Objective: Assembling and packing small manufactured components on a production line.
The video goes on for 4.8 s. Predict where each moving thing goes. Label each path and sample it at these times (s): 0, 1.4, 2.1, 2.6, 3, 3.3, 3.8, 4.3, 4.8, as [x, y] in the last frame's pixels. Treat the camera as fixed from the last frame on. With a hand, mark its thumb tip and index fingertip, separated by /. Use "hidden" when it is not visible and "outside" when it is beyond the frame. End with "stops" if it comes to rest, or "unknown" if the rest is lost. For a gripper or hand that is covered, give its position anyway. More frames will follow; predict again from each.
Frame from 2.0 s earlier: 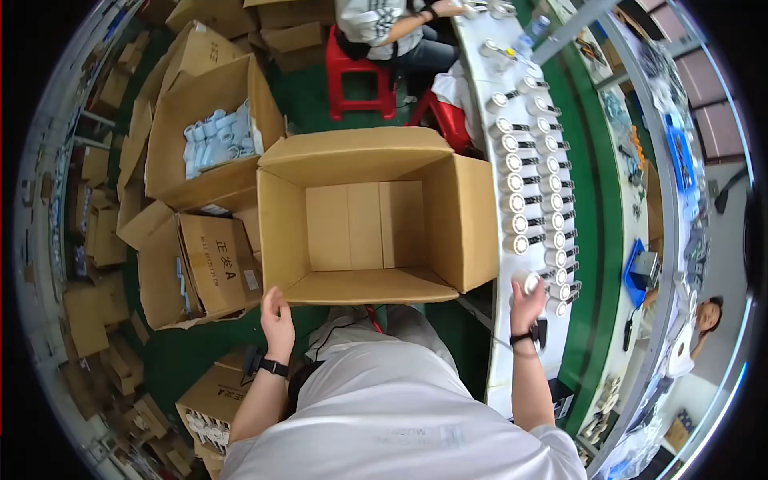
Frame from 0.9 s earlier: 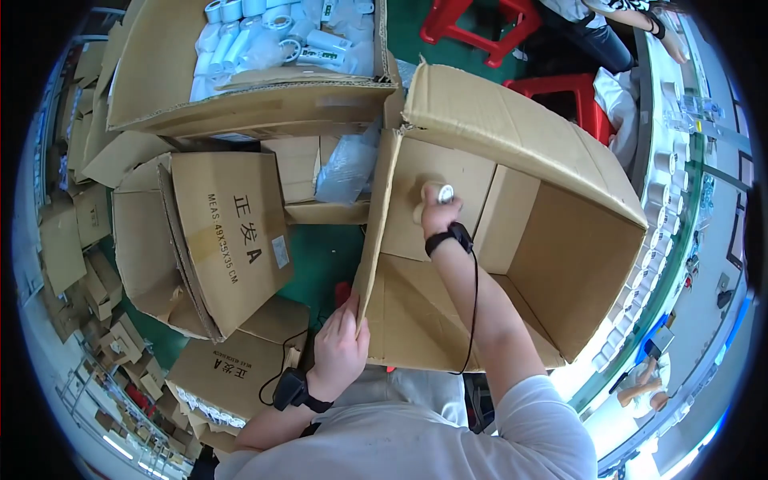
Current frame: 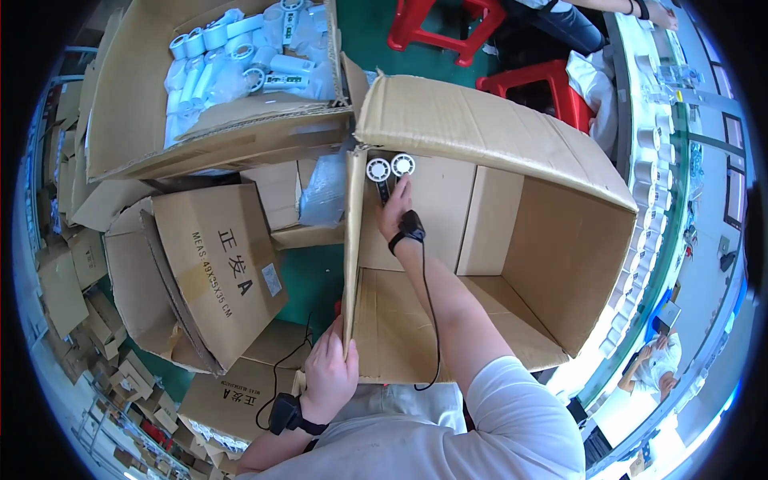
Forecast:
pair of white handheld fans: [614, 284] [614, 284] [611, 284] [478, 241] [425, 179] [437, 177] [429, 183] stops
left hand: [351, 343]/[341, 320] [329, 327]/[319, 312] [315, 315]/[304, 304] [334, 327]/[324, 316] [340, 341]/[329, 326] [348, 338]/[337, 322] [313, 314]/[304, 299] [281, 302]/[263, 290] [302, 306]/[289, 297]
right hand: [379, 204]/[406, 173] [606, 330]/[612, 320] [611, 294]/[612, 287] [459, 270]/[467, 264] [412, 186]/[421, 190] [422, 193]/[436, 192] [608, 354]/[615, 344] [607, 337]/[608, 329] [594, 359]/[601, 348]

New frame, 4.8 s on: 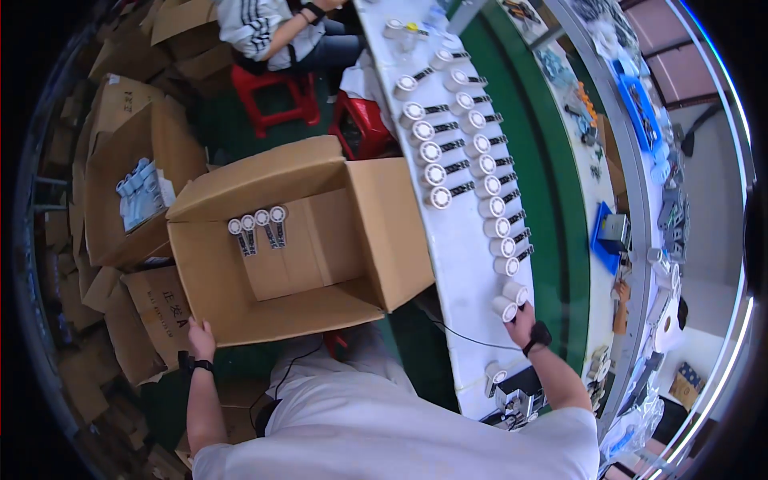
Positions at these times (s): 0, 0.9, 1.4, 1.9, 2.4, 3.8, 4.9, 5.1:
pair of white handheld fans: [511, 304] [315, 218] [304, 215] stops
pair of white handheld fans: [510, 254] [510, 254] [510, 254] [510, 254] [514, 253] [339, 203] [335, 209] [335, 209]
pair of white handheld fans: [500, 216] [500, 216] [500, 216] [500, 216] [500, 216] [500, 216] [500, 216] [498, 195]
left hand: [203, 319]/[198, 316] [211, 332]/[209, 328] [216, 323]/[215, 320] [204, 317]/[198, 311] [202, 319]/[191, 320] [210, 327]/[208, 324] [206, 318]/[199, 317] [206, 318]/[199, 317]
right hand: [505, 317]/[506, 302] [309, 228]/[320, 230] [306, 249]/[310, 245] [529, 267]/[528, 255] [516, 260]/[515, 254] [331, 213]/[346, 210] [483, 207]/[506, 205] [483, 207]/[507, 206]

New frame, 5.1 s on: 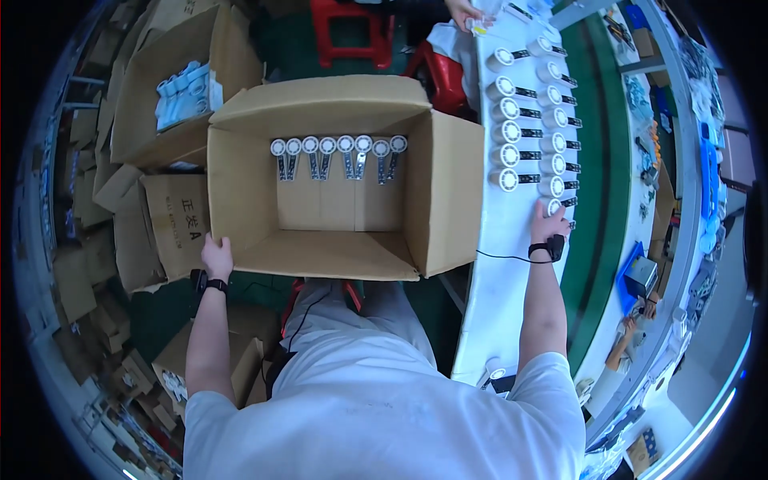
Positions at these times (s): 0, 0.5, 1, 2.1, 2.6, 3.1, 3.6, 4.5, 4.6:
pair of white handheld fans: [558, 198] [551, 232] [355, 202] [387, 216] stops
pair of white handheld fans: [558, 154] [558, 154] [558, 154] [558, 154] [558, 154] [563, 172] [559, 191] [564, 225] [500, 228]
left hand: [223, 236]/[216, 232] [232, 237]/[227, 236] [235, 242]/[232, 239] [227, 241]/[225, 237] [222, 233]/[217, 229] [218, 234]/[211, 230] [220, 234]/[215, 231] [226, 232]/[220, 230] [227, 232]/[221, 232]
right hand: [538, 203]/[560, 211] [533, 242]/[564, 237] [356, 229]/[364, 207] [368, 222]/[372, 215] [544, 176]/[567, 177] [542, 161]/[560, 165] [538, 182]/[556, 185] [535, 234]/[563, 215] [473, 252]/[501, 217]

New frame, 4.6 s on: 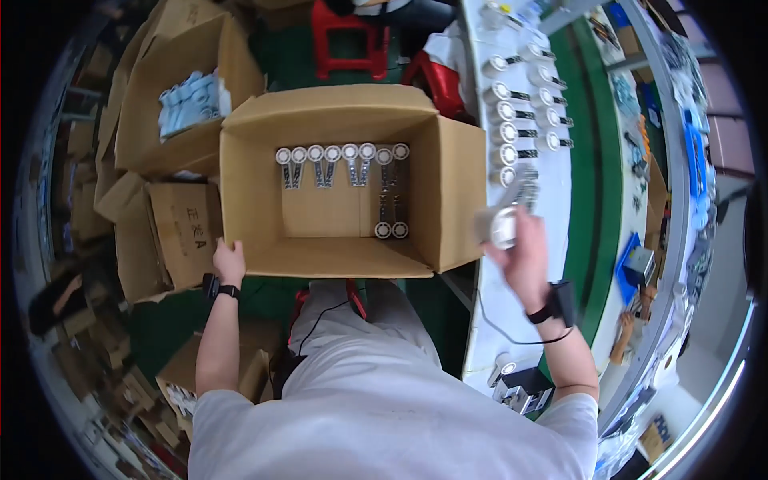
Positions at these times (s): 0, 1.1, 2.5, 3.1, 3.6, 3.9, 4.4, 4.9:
pair of white handheld fans: [508, 216] [355, 219] stops
pair of white handheld fans: [514, 164] hidden [528, 155] [316, 210] [328, 222] [330, 222] [322, 221] [322, 221]
left hand: [235, 240]/[228, 241] [242, 251]/[238, 249] [243, 241]/[234, 243] [246, 247]/[241, 245] [247, 253]/[241, 246] [248, 251]/[243, 246] [235, 249]/[231, 246] [232, 246]/[227, 244]
right hand: [483, 242]/[506, 207] [353, 243]/[351, 222] [509, 163]/[531, 163] [308, 234]/[311, 210] [325, 240]/[323, 223] [330, 243]/[330, 228] [498, 125]/[510, 122] [489, 114]/[510, 112]

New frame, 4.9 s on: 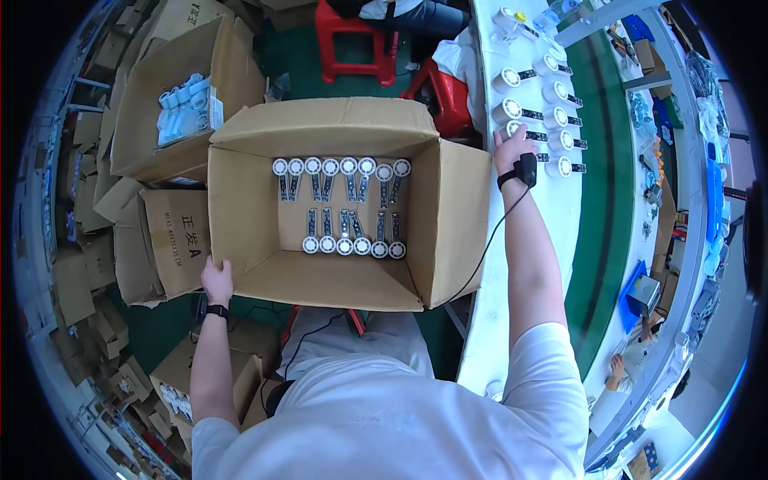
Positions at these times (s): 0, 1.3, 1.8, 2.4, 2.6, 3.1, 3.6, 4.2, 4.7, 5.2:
pair of white handheld fans: [522, 140] [284, 229] [298, 231] [247, 256] [247, 256] [247, 256] hidden hidden hidden hidden
flat cardboard sheet: hidden hidden hidden hidden hidden [155, 252] [138, 255] [116, 257] [85, 263] [398, 242]
left hand: [224, 260]/[219, 256] [238, 267]/[235, 261] [238, 269]/[233, 262] [240, 271]/[230, 259] [222, 293]/[213, 284] [167, 271]/[165, 275] [157, 268]/[160, 274] [145, 276]/[144, 285] [132, 323]/[130, 323] [254, 251]/[251, 225]
right hand: [499, 134]/[522, 133] [289, 255]/[283, 233] [293, 256]/[288, 237] [312, 268]/[314, 261] [339, 284]/[337, 274] [304, 272]/[307, 264] [201, 264]/[205, 257] [186, 264]/[191, 255] [107, 273]/[114, 263] [508, 344]/[514, 320]

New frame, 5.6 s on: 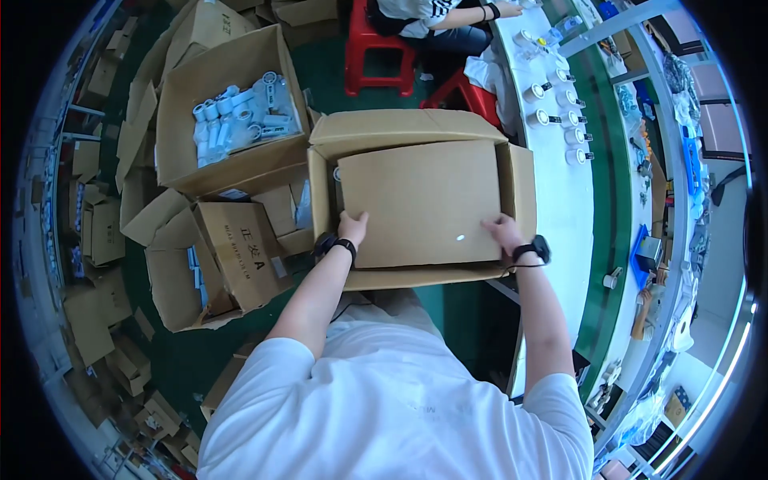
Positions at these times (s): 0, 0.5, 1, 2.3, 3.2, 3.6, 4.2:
flat cardboard sheet: [420, 204] [403, 211] [379, 206] hidden hidden [408, 202] [408, 202]
long cardboard strip: hidden hidden hidden [147, 135] [171, 176] [196, 209] [372, 251]
left hand: [366, 214]/[350, 213] [359, 224]/[339, 221] [346, 221]/[336, 215] [137, 161]/[142, 161] [146, 203]/[143, 196] [163, 181]/[171, 162] [373, 219]/[381, 201]
right hand: [481, 221]/[488, 218] [443, 235]/[458, 215] [438, 237]/[441, 230] [394, 292]/[398, 284] [253, 174]/[263, 147] [299, 253]/[288, 245] [452, 257]/[458, 219]

